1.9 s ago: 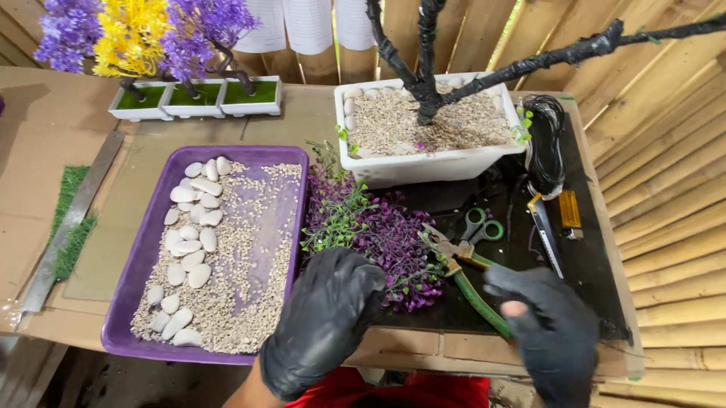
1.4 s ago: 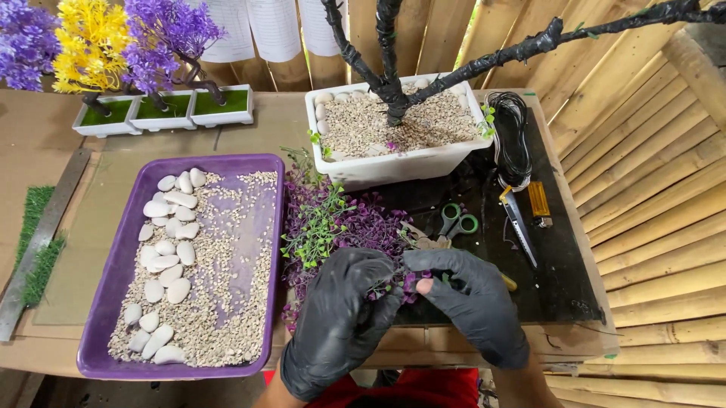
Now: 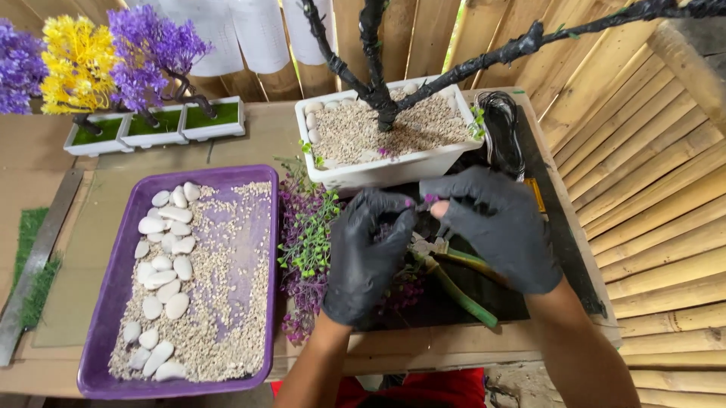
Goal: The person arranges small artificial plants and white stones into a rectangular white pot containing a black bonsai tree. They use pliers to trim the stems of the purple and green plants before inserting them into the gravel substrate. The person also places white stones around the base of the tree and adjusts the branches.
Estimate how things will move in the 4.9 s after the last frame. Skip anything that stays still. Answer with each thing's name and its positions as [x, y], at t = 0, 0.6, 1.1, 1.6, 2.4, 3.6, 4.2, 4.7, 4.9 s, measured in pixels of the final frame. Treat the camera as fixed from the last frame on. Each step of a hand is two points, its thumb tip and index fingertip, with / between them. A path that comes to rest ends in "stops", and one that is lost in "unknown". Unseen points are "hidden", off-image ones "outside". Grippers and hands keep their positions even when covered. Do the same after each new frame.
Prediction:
small purple plant sprig: [423, 202] [410, 136] [410, 143] [402, 148] [402, 148] [416, 145] stops
left hand: [414, 208]/[413, 201] [382, 176]/[376, 166] [384, 181]/[377, 170] [386, 182]/[378, 173] [385, 185]/[381, 167] [385, 181]/[380, 165] [293, 259]/[284, 240] [348, 330]/[324, 298] [384, 344]/[372, 323]
right hand: [425, 204]/[428, 189] [409, 137]/[418, 119] [413, 141]/[414, 127] [410, 142]/[403, 132] [412, 141]/[409, 137] [410, 150]/[405, 117] [463, 223]/[448, 192] [406, 279]/[395, 260] [405, 263]/[405, 252]

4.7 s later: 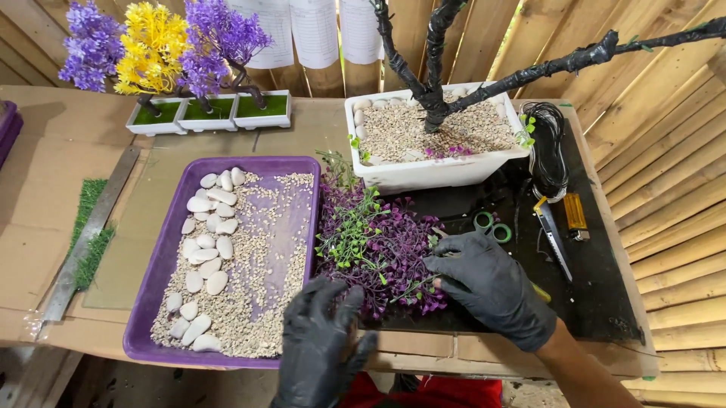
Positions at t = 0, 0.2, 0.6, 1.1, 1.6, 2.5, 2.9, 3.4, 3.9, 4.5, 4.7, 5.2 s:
long green leafy sprig: [427, 284] [430, 269] [437, 253] [456, 249] [463, 260] [472, 229] [490, 241] [480, 238] [510, 249] [461, 207] [519, 244] [495, 189]
left hand: [375, 325]/[354, 291] [408, 343]/[397, 322] [391, 317]/[381, 297] [405, 313]/[401, 300] [441, 265]/[431, 226] [416, 223]/[421, 214] [455, 236]/[462, 226] [439, 241]/[443, 236] [471, 253]/[478, 252] [418, 224]/[421, 218] [475, 247]/[480, 233] [434, 229]/[446, 225]
right hand: [436, 281]/[426, 262] [436, 266]/[436, 255] [450, 254]/[447, 244] [472, 241]/[466, 235] [478, 264]/[473, 264] [524, 248]/[516, 238] [522, 274]/[485, 208] [520, 240]/[511, 227] [519, 268]/[501, 224] [545, 228]/[546, 217] [530, 255]/[523, 204] [600, 228]/[592, 218]

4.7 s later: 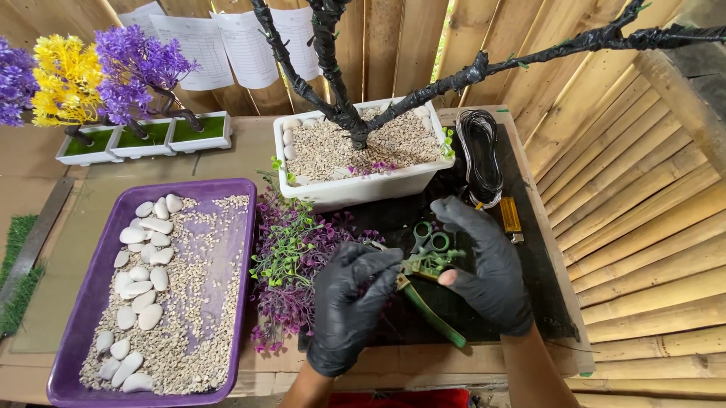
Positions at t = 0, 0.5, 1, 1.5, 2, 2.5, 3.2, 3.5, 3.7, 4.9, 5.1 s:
long green leafy sprig: [429, 261] [394, 210] [436, 240] [473, 250] [428, 192] [404, 219] [433, 208] [444, 215] [436, 222] [407, 139] [403, 127]
left hand: [390, 266]/[393, 252] [338, 255]/[353, 249] [374, 271]/[387, 276] [400, 271]/[409, 260] [385, 181]/[386, 180] [379, 200]/[381, 192] [367, 203]/[374, 211] [383, 221]/[387, 235] [370, 213]/[377, 231] [299, 134]/[264, 112] [323, 113]/[256, 72]
right hand: [439, 271]/[437, 219] [503, 238]/[497, 229] [601, 334]/[583, 320] [449, 296]/[446, 236] [400, 206]/[428, 151] [388, 202]/[395, 195] [407, 227]/[396, 202] [401, 245]/[423, 186] [433, 241]/[469, 178] [419, 124]/[426, 106] [392, 125]/[398, 96]

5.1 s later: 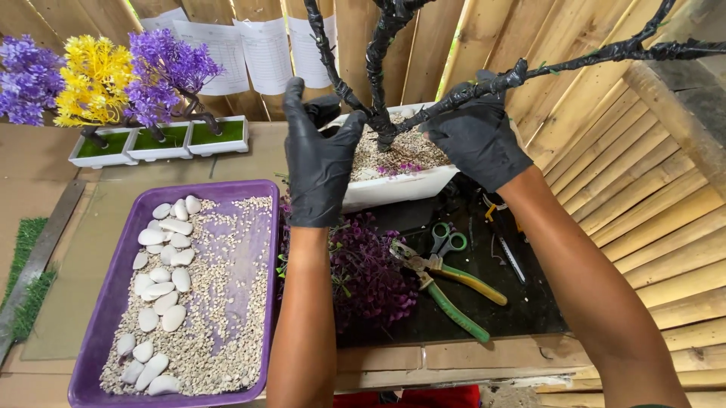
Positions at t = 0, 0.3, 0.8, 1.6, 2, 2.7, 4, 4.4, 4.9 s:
long green leafy sprig: [429, 131] [411, 140] [401, 141] hidden hidden hidden hidden hidden hidden
left hand: [362, 115]/[299, 76] [378, 114]/[331, 84] [368, 95]/[352, 98] [377, 91]/[359, 88] [377, 93]/[360, 91] [377, 97]/[365, 96] [389, 100]/[377, 100] [389, 96]/[377, 97] [387, 93]/[376, 95]
right hand: [420, 129]/[424, 102] [402, 137]/[407, 123] [397, 132]/[408, 119] [390, 158]/[398, 142] [390, 151]/[400, 138] [387, 140]/[393, 129] [393, 141]/[400, 136] [387, 141]/[393, 138] [388, 140]/[391, 139]

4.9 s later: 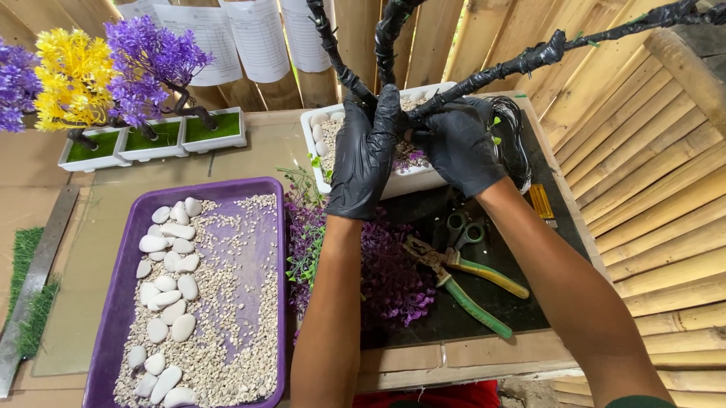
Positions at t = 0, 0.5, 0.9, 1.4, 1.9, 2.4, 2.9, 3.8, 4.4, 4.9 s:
long green leafy sprig: hidden hidden hidden hidden hidden hidden [451, 137] [419, 141] stops
left hand: [400, 80]/[385, 80] [396, 84]/[384, 85] [399, 83]/[386, 90] [399, 85]/[391, 96] [404, 85]/[396, 98] [397, 82]/[387, 87] [388, 98]/[381, 105] [394, 119]/[372, 144] [400, 116]/[379, 133] [403, 118]/[380, 129]
right hand: [398, 129]/[401, 128] [398, 134]/[406, 130] [389, 131]/[392, 123] [404, 138]/[407, 134] [395, 135]/[406, 132] [400, 128]/[409, 121] [494, 112]/[487, 97] [430, 134]/[432, 119] [419, 128]/[434, 124] [417, 133]/[428, 111]

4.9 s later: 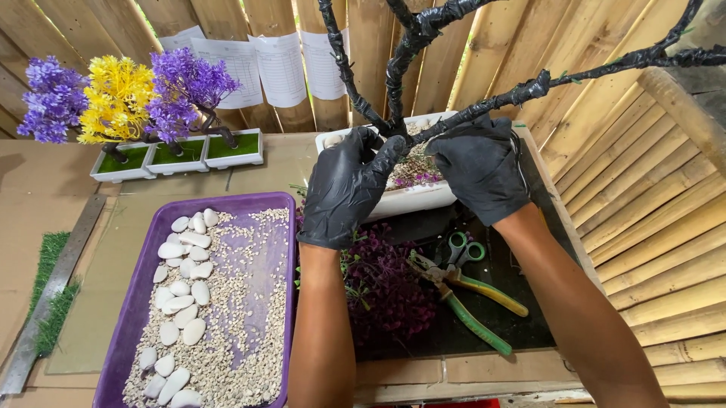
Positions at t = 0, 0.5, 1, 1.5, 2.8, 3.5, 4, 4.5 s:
long green leafy sprig: [417, 161] [448, 157] stops
bushy green leafy sprig: [313, 267] [313, 267] [313, 267] [313, 267] [313, 267] [336, 262] [349, 258] [330, 267]
left hand: [408, 140]/[387, 150] [396, 155]/[384, 157] [238, 288]/[249, 251] [211, 336]/[204, 306] [349, 321]/[335, 296] [333, 292]/[321, 271] [337, 279]/[330, 284] [314, 289]/[312, 278]
right hand: [421, 155]/[431, 136] [468, 166]/[466, 149] [466, 250]/[452, 236] [459, 312]/[447, 294] [374, 320]/[353, 296] [377, 325]/[364, 296] [379, 329]/[366, 300] [369, 322]/[354, 286]

